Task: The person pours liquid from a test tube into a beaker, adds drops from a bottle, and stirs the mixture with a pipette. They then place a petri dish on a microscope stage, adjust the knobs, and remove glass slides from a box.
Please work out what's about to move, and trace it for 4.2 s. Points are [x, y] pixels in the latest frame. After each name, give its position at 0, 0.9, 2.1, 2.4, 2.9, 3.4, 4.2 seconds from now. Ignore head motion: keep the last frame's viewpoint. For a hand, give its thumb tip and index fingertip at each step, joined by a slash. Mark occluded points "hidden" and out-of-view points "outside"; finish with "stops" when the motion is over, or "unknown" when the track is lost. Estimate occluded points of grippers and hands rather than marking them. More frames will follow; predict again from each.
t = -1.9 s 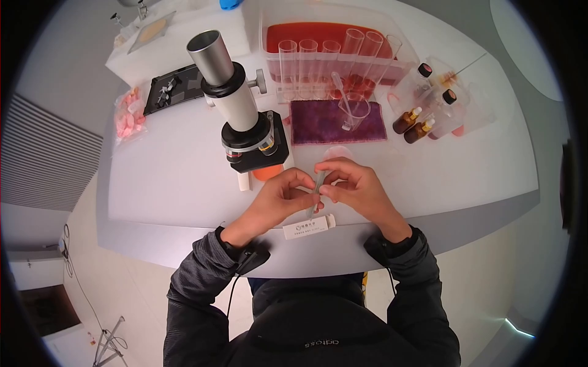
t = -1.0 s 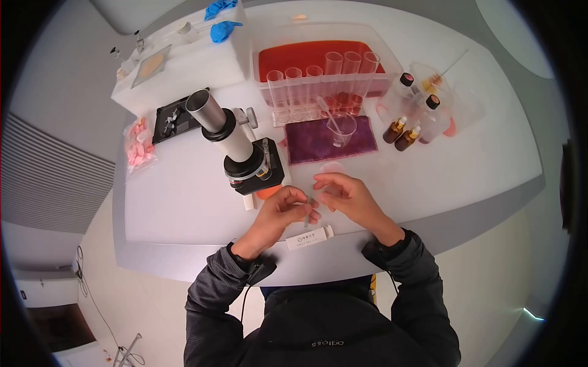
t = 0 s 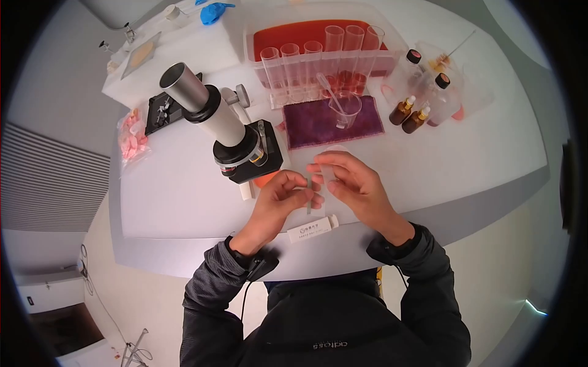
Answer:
right hand: [331, 185]/[320, 159] [332, 179]/[328, 143] [320, 191]/[323, 168] [319, 195]/[325, 187] [321, 190]/[336, 202] [321, 197]/[333, 195] [319, 196]/[320, 160]

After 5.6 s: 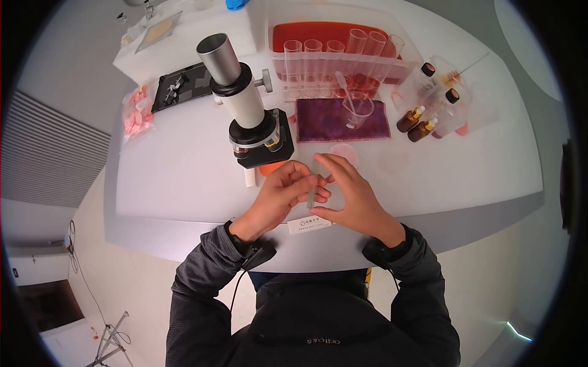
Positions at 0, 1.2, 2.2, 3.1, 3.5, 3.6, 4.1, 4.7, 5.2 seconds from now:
left hand: [311, 178]/[312, 176] [321, 189]/[326, 178] [320, 189]/[327, 181] stops
right hand: [315, 212]/[318, 157] [331, 178]/[328, 156] stops

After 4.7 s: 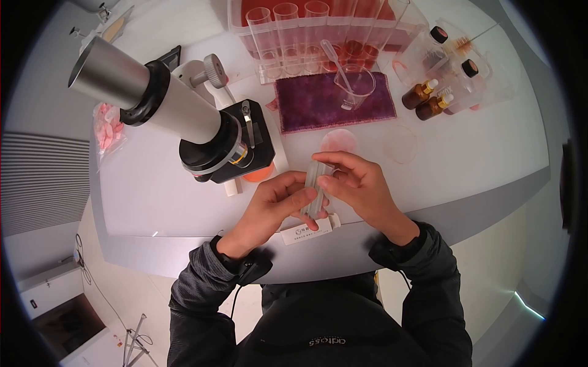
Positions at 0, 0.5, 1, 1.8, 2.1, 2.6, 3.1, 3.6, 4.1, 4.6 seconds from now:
left hand: [310, 191]/[323, 184] [313, 192]/[322, 185] [312, 191]/[322, 185] [316, 197]/[322, 184] [317, 200]/[323, 185] [313, 192]/[323, 184] [315, 197]/[319, 185] [306, 190]/[319, 190] [303, 190]/[305, 184] [302, 186]/[308, 177]
right hand: [323, 182]/[314, 159] [323, 184]/[314, 162] [321, 183]/[314, 160] [322, 183]/[315, 159] [323, 183]/[315, 161] [323, 182]/[315, 162] [323, 183]/[315, 161] [331, 183]/[321, 161] [316, 223]/[314, 159] [313, 218]/[313, 156]

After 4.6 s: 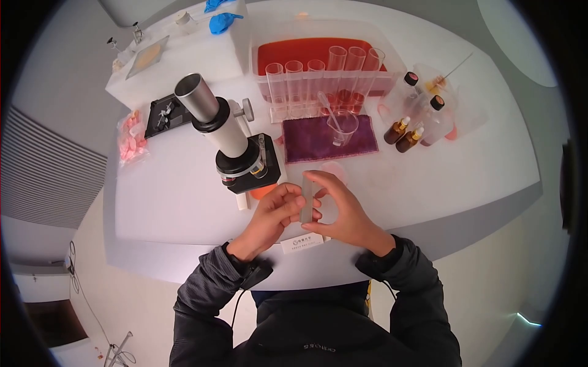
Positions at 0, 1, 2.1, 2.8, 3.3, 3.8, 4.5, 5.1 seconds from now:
stack of glass slides: [307, 199] [303, 200] [303, 198] [298, 204] stops
single clear glass slide: hidden hidden hidden hidden [318, 190] [319, 186] [335, 186] [332, 182]
left hand: [300, 199]/[305, 194] [305, 203]/[305, 190] [298, 194]/[304, 189] [300, 197]/[306, 192] [307, 213]/[308, 193] [301, 205]/[306, 191] [296, 205]/[306, 189] [295, 206]/[305, 190]
right hand: [308, 226]/[309, 177] [321, 194]/[321, 197] [322, 190]/[321, 192] [324, 193]/[317, 188] [329, 184]/[323, 180] [337, 178]/[330, 173] [336, 191]/[338, 168] [339, 180]/[337, 186]

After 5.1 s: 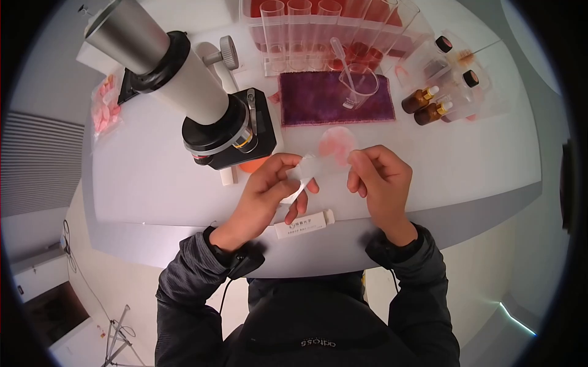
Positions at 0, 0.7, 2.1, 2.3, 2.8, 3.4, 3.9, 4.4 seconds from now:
single clear glass slide: [344, 157] [325, 162] [323, 165] [338, 156] [324, 163] stops
left hand: [294, 184]/[306, 163] [295, 170]/[307, 165] [297, 172]/[303, 165] [296, 173]/[304, 164] [298, 186]/[307, 167] stops
right hand: [354, 155]/[350, 163] [346, 157]/[336, 163] [337, 161]/[337, 163] [349, 152]/[344, 155] [342, 156]/[338, 153] [340, 160]/[335, 155] stops

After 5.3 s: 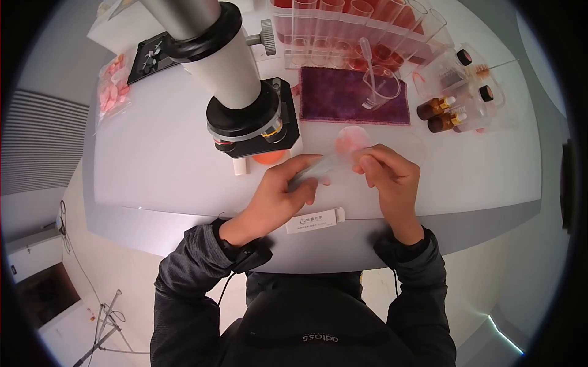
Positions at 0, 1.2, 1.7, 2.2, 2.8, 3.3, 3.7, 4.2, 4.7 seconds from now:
stack of glass slides: [308, 174] [310, 174] [311, 185] [314, 186] [316, 192] [316, 192] [318, 191] [318, 190] [319, 185]
single clear glass slide: [342, 161] [334, 165] [340, 172] [338, 178] [339, 193] [339, 192] [357, 188] [343, 189] [373, 169]
left hand: [312, 188]/[324, 164] [317, 172]/[324, 163] [309, 155]/[331, 165] [311, 153]/[328, 172] [319, 160]/[331, 179] [319, 162]/[332, 181] [323, 163]/[332, 179] stops
right hand: [362, 161]/[356, 156] [352, 171]/[350, 162] [350, 180]/[349, 166] [335, 203]/[340, 177] [333, 211]/[341, 179] [332, 212]/[339, 176] [345, 201]/[358, 170] [342, 195]/[350, 172] [364, 182]/[365, 153]

